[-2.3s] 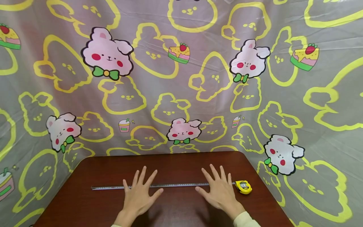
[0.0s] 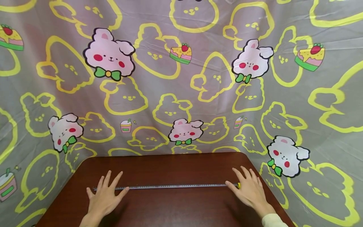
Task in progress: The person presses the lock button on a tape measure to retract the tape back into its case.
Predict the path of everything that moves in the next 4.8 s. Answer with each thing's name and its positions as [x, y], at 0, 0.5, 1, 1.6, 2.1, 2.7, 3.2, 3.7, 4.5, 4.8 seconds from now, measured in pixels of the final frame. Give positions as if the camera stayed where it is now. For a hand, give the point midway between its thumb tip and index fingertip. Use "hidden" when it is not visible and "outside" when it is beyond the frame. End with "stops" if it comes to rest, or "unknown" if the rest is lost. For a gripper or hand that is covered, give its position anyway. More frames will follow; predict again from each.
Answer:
yellow tape measure: [239, 185] [239, 185] [239, 185] [239, 185] [239, 185] [242, 185] [246, 183] [249, 179] [255, 169] [253, 168]
left hand: [125, 180] [115, 185] [107, 190] [100, 190] [96, 189] [93, 191] [93, 185] [89, 178] [82, 171] [78, 172]
right hand: [230, 175] [235, 179] [240, 185] [243, 188] [241, 187] [242, 187] [245, 184] [248, 178] [252, 166] [249, 164]

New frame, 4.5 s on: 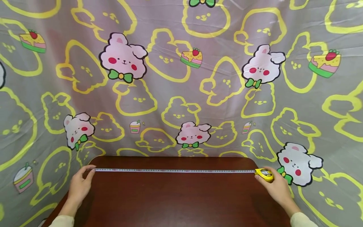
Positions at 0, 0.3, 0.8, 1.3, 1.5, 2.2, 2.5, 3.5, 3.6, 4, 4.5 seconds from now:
yellow tape measure: [265, 174] [263, 173] [262, 169] [264, 169] [265, 169] [266, 169] [265, 169] [259, 171] [258, 171] stops
left hand: [92, 169] [89, 170] [86, 169] [88, 168] [89, 167] [88, 164] [91, 165] [101, 164] stops
right hand: [260, 172] [258, 169] [256, 167] [259, 167] [259, 167] [260, 166] [259, 167] [253, 168] [252, 167] stops

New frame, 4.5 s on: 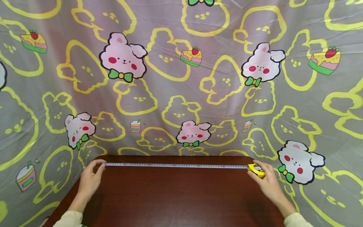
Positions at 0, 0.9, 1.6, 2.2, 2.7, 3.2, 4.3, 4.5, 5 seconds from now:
yellow tape measure: [256, 170] [253, 170] [248, 171] [245, 170] [242, 171] [238, 173] [234, 172] [233, 172] [230, 172]
left hand: [104, 164] [111, 164] [116, 165] [119, 165] [122, 165] [125, 166] [130, 166] [131, 166] [134, 166]
right hand: [251, 167] [247, 167] [243, 167] [240, 168] [237, 169] [233, 170] [229, 170] [227, 170] [225, 169]

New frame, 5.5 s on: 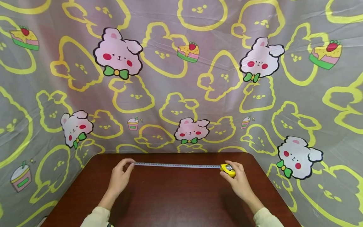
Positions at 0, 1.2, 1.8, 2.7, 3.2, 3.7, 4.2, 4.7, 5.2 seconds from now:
yellow tape measure: [228, 170] [223, 169] [219, 169] [217, 169] [215, 169] [215, 170] [212, 170] [209, 170] [205, 171]
left hand: [134, 164] [142, 164] [145, 165] [147, 166] [148, 167] [151, 168] [154, 168] [157, 168] [161, 169]
right hand: [223, 167] [218, 167] [215, 166] [212, 166] [210, 167] [209, 168] [206, 167] [203, 168] [200, 169]

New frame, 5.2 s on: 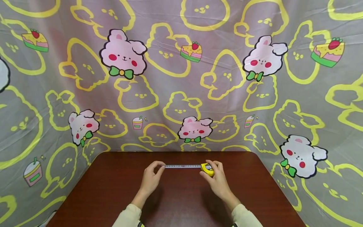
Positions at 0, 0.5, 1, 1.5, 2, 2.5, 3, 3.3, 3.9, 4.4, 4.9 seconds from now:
yellow tape measure: [208, 169] [203, 169] [201, 170] [199, 170] [196, 171] [193, 171] [190, 171] [189, 171] [187, 171] [189, 171] [195, 175]
left hand: [165, 166] [168, 167] [171, 167] [173, 167] [177, 167] [180, 168] [182, 168] [183, 167] [182, 167] [181, 167] [177, 169]
right hand: [203, 167] [198, 168] [196, 168] [194, 169] [189, 171] [186, 171] [184, 170] [182, 171] [181, 171] [183, 170] [189, 174]

